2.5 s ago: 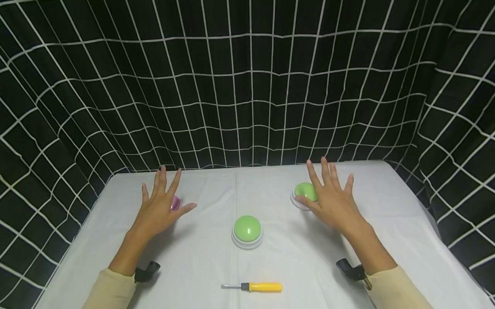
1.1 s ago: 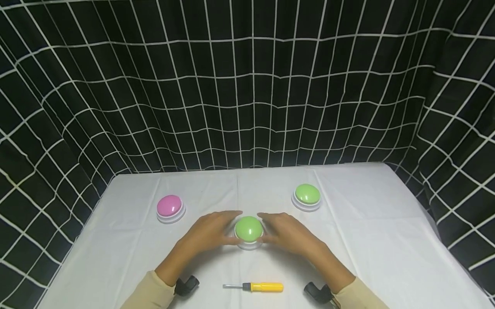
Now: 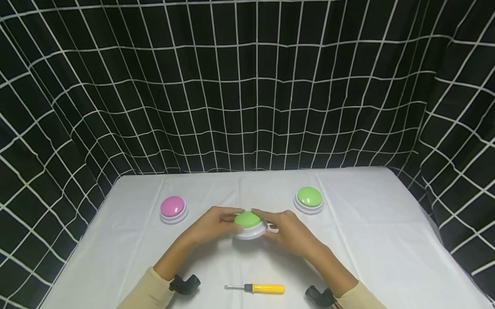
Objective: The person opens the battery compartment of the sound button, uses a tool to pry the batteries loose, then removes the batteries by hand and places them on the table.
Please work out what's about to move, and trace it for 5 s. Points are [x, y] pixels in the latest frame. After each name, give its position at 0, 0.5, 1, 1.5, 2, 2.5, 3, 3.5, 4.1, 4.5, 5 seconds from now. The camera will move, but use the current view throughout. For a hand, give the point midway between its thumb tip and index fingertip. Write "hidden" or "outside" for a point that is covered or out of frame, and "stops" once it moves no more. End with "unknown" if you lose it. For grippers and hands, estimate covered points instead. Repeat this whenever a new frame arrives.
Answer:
green sound button with white base: [250, 225] [249, 218] [250, 219] [251, 218] [252, 213] [255, 215] [255, 221] [253, 227] [252, 230] [252, 231] [249, 234]
white battery cover: hidden hidden hidden hidden [243, 218] [249, 222] [251, 229] [250, 234] [250, 238] stops
left hand: [256, 214] [254, 211] [253, 209] [254, 209] [254, 206] [257, 212] [259, 210] [261, 218] [261, 223] [262, 224] [262, 227]
right hand: [266, 217] [266, 213] [267, 212] [269, 206] [269, 204] [271, 204] [270, 208] [267, 212] [265, 218] stops

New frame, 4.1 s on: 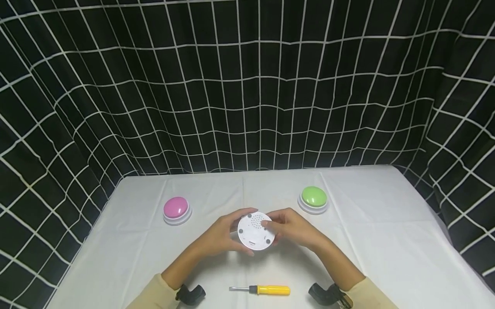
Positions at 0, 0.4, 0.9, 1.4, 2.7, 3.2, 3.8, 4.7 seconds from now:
right hand: [269, 219] [270, 222] [271, 221] [269, 223] [265, 239] [267, 238] [263, 238] [268, 234]

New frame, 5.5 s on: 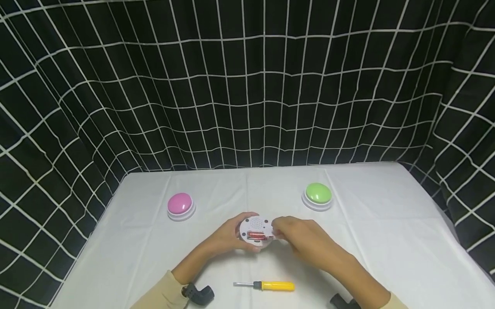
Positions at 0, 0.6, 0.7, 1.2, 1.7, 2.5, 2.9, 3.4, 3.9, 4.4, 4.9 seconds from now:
white battery cover: [274, 237] [322, 222] [329, 221] [343, 221] [347, 224] stops
yellow-handled screwdriver: [265, 285] [265, 285] [265, 285] [265, 285] [265, 285] [265, 285] [265, 285] [265, 285] [265, 285] [264, 285] [270, 251]
right hand: [286, 227] [327, 218] [335, 216] [351, 217] [354, 220] [349, 220] [321, 229] [289, 254] [280, 272] [278, 274] [281, 246]

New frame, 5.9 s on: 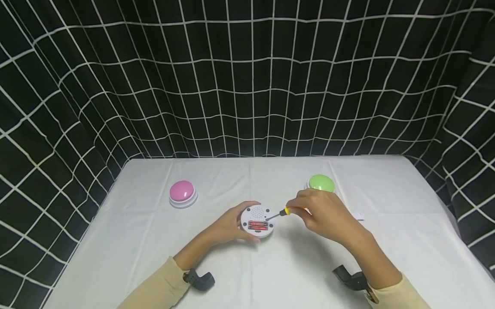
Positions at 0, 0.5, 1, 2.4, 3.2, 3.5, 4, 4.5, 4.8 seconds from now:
yellow-handled screwdriver: [288, 211] [286, 215] [287, 216] [291, 215] [287, 219] [286, 221] [277, 220] [277, 221] [284, 219]
right hand: [296, 206] [297, 210] [293, 215] [296, 212] [294, 218] stops

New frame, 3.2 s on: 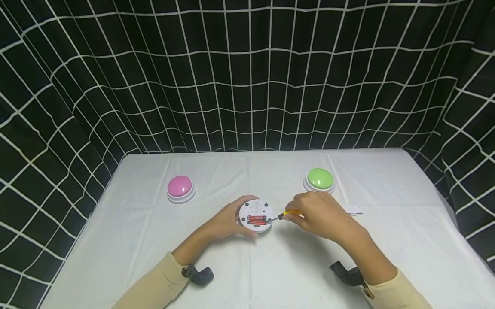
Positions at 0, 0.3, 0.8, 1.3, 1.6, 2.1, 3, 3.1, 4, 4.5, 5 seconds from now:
yellow-handled screwdriver: [286, 214] [285, 216] [276, 215] [276, 216] [283, 214] [287, 215] [290, 216] stops

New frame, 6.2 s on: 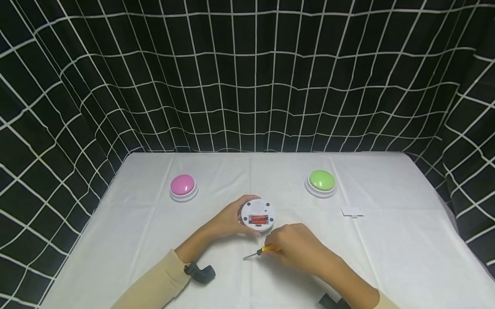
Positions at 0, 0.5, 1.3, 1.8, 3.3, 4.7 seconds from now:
yellow-handled screwdriver: [266, 249] [268, 253] [263, 261] [262, 263] stops
right hand: [276, 244] [277, 250] [272, 255] [272, 256] [276, 225] [277, 212]

